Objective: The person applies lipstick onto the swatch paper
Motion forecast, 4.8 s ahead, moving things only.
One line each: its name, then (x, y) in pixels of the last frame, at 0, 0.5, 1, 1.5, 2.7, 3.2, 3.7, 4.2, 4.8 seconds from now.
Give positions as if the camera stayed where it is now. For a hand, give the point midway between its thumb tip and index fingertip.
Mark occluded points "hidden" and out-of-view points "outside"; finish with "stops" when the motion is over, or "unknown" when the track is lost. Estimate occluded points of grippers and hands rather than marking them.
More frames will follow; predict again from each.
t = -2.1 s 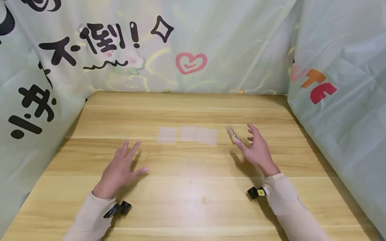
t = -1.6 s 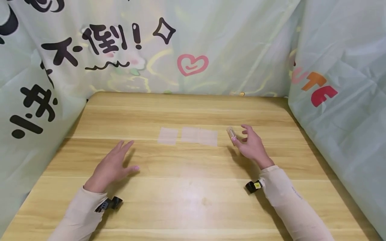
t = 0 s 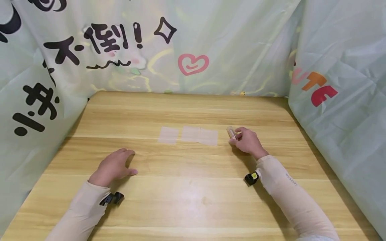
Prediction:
red lipstick in metallic tube: (233, 136) (235, 135) (234, 134) (235, 134) (232, 133) (228, 132) (226, 132) (223, 132) (219, 133)
clear pink lipstick cap: (231, 133) (232, 132) (232, 131) (231, 131) (227, 130) (223, 129) (220, 129) (217, 129) (213, 130)
right hand: (237, 137) (238, 136) (239, 135) (239, 134) (236, 133) (233, 132) (231, 131) (228, 131) (223, 133)

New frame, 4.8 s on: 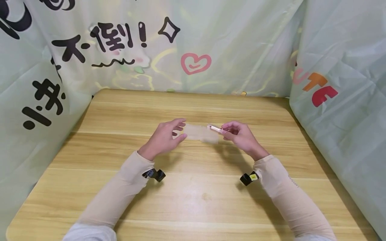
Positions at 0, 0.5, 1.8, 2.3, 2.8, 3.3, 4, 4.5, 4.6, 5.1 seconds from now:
red lipstick in metallic tube: (220, 131) (215, 132) (210, 136) (209, 137) (209, 137) (215, 132) (216, 131) (217, 131) (218, 131) (221, 130)
clear pink lipstick cap: (214, 129) (209, 130) (204, 136) (201, 136) (201, 136) (193, 131) (192, 131) (190, 134) (190, 134) (187, 137)
left hand: (190, 128) (200, 130) (208, 138) (209, 138) (209, 138) (200, 132) (198, 133) (197, 134) (197, 135) (194, 138)
right hand: (225, 131) (220, 133) (214, 137) (213, 136) (213, 135) (221, 132) (222, 132) (224, 130) stops

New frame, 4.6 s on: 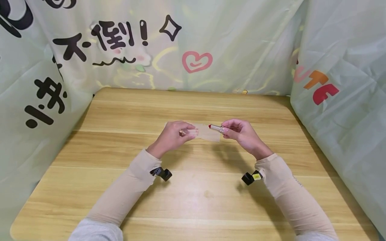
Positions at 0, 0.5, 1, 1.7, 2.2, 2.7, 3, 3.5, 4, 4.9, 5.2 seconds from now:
red lipstick in metallic tube: (220, 129) (222, 128) (224, 127) (225, 128) (225, 128) (226, 128) (225, 128) (224, 128) (220, 129) (213, 128) (211, 128)
clear pink lipstick cap: (192, 133) (189, 135) (187, 140) (186, 147) (185, 151) (186, 154) stops
left hand: (198, 133) (196, 137) (194, 142) (193, 149) (192, 154) (192, 157) (192, 158) (194, 154) (204, 141) (214, 126) (212, 125)

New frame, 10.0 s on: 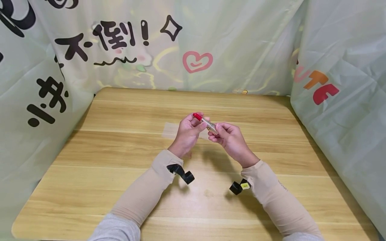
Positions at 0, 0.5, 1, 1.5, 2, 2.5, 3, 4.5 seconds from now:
red lipstick in metallic tube: (207, 124) (207, 124) (207, 123) (208, 122) (209, 120) (207, 122) (203, 124) (192, 124)
left hand: (208, 119) (208, 119) (210, 118) (207, 120) (192, 124) (177, 129) (173, 131) (172, 132)
right hand: (217, 127) (217, 126) (217, 126) (219, 125) (220, 122) (216, 122) (212, 123) (198, 123)

